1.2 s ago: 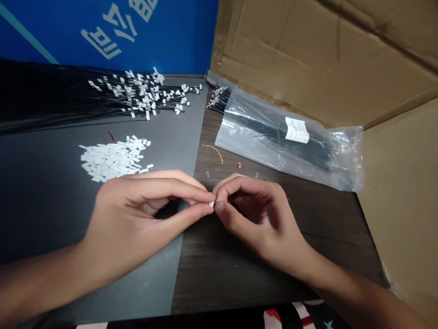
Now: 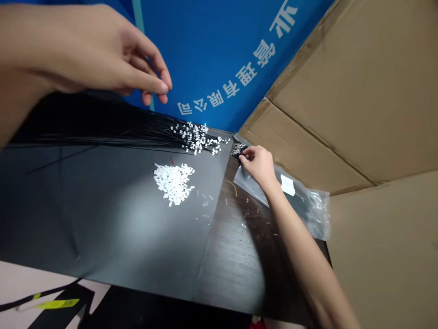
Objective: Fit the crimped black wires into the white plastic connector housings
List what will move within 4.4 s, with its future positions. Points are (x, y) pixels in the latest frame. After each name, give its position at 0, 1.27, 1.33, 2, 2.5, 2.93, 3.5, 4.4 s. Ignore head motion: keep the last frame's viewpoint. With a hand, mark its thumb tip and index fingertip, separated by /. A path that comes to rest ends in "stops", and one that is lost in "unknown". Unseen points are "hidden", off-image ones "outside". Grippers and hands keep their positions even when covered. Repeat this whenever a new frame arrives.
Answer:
white plastic connector housing: hidden hidden hidden (170, 152) (234, 219) (226, 214) (225, 213) (226, 207)
left hand: (170, 88)/(165, 86) (155, 168)/(156, 170) (154, 166)/(155, 168) (169, 148)/(166, 155) (236, 223)/(232, 224) (223, 215)/(227, 219) (225, 214)/(227, 216) (227, 211)/(230, 210)

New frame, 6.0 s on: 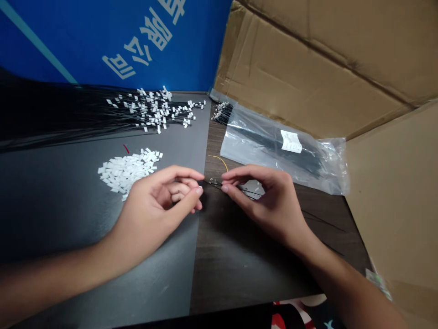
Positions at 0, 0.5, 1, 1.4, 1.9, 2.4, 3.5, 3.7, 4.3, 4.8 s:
white plastic connector housing: (201, 187) (207, 196) (212, 210) (206, 198) (205, 194) (201, 201) (203, 198) (205, 202) (205, 198) (207, 201)
crimped black wire: (274, 201) (289, 224) (233, 207) (257, 246) (265, 249) (253, 213) (278, 217) (278, 220) (277, 223) (273, 224)
crimped black wire: (274, 198) (284, 201) stops
left hand: (208, 189)/(203, 181) (207, 198)/(209, 196) (209, 208)/(218, 211) (207, 200)/(209, 202) (207, 197)/(209, 196) (210, 205)/(210, 204) (215, 203)/(209, 206) (217, 207)/(213, 210) (212, 203)/(214, 194) (215, 203)/(212, 201)
right hand: (223, 186)/(219, 184) (219, 197)/(207, 205) (201, 215)/(214, 221) (208, 225)/(208, 227) (207, 249)/(211, 264) (218, 202)/(216, 211) (221, 201)/(213, 212) (215, 207)/(211, 211) (213, 210)/(213, 213) (212, 212)/(214, 217)

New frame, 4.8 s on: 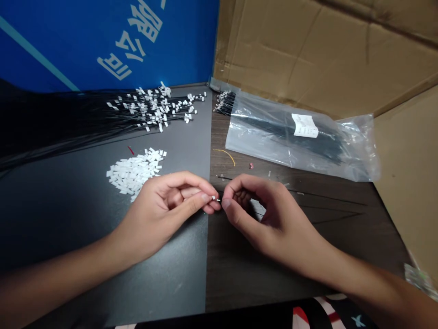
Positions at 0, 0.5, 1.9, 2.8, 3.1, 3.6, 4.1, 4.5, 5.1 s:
white plastic connector housing: (213, 197) (214, 199) (216, 205) (218, 207) (218, 207) (217, 208) (215, 209) stops
left hand: (221, 199)/(218, 197) (221, 209)/(225, 198) (223, 210)/(229, 204) (225, 210)/(232, 206) (226, 211)/(232, 205) (215, 207)/(228, 208) (213, 207)/(227, 212) (210, 209)/(224, 217) (209, 211)/(226, 215)
right hand: (219, 209)/(221, 214) (209, 216)/(222, 217) (217, 221)/(226, 221) (218, 218)/(228, 221) (220, 217)/(226, 224) (218, 214)/(227, 222) (218, 214)/(221, 219) (215, 222)/(224, 223) (211, 225)/(226, 224)

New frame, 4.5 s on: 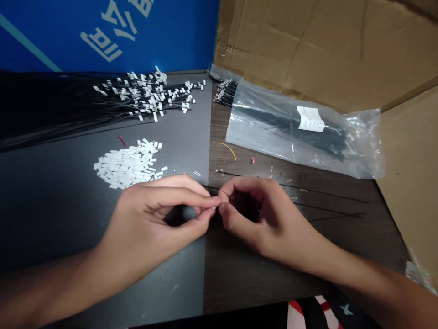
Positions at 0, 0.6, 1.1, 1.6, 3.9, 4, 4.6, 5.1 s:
crimped black wire: (292, 186) (292, 186) (292, 186) (292, 186) (329, 196) (335, 199) (343, 212) (345, 221)
left hand: (210, 206)/(225, 215) (208, 208)/(227, 213) (210, 209)/(224, 218) (209, 198)/(222, 206) unknown
right hand: (215, 220)/(224, 222) (210, 223)/(227, 223) (209, 223)/(224, 223) (200, 217)/(222, 214) (245, 159)/(235, 163) (250, 156)/(236, 153) (253, 160)/(240, 164) (244, 169)/(237, 180)

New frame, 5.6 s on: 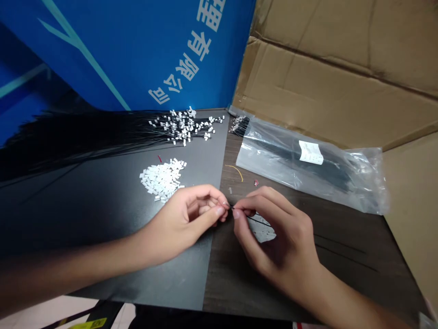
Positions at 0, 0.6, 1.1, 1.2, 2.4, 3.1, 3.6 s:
crimped black wire: (308, 239) (291, 238) (289, 237) stops
white plastic connector housing: (223, 207) (222, 221) (219, 219) (219, 216) (219, 211) (220, 216) (220, 220)
left hand: (231, 213)/(226, 213) (220, 218)/(225, 230) (227, 219)/(222, 222) (227, 222)/(222, 219) (224, 219)/(225, 207) (216, 215)/(233, 218) (218, 219)/(231, 224)
right hand: (239, 209)/(232, 221) (229, 219)/(225, 234) (224, 222)/(228, 234) (227, 220)/(228, 232) (227, 218)/(225, 228) (227, 226)/(226, 235) (225, 226)/(223, 234)

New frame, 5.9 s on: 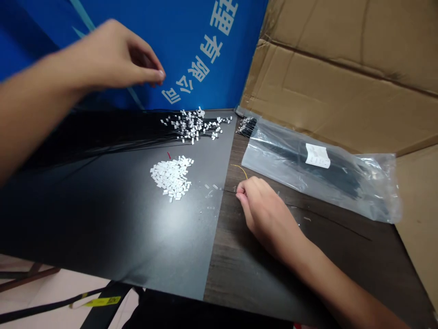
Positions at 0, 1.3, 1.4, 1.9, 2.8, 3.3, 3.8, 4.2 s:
crimped black wire: (296, 207) (301, 218) (301, 219) (299, 220) (288, 228) (292, 232) (298, 245) (294, 240)
white plastic connector housing: hidden hidden hidden (191, 196) (220, 213) (221, 213) (222, 216) (219, 205)
left hand: (166, 64)/(164, 82) (184, 186)/(180, 201) (183, 185)/(181, 201) (188, 191)/(194, 205) (227, 222)/(225, 215) (227, 221)/(221, 217) (229, 223)/(228, 215) (231, 206)/(221, 207)
right hand: (242, 193)/(235, 203) (244, 195)/(234, 197) (244, 194)/(234, 196) (245, 195)/(234, 197) (234, 210)/(228, 221) (241, 228)/(226, 234) (225, 217)/(224, 226) (229, 218)/(231, 227)

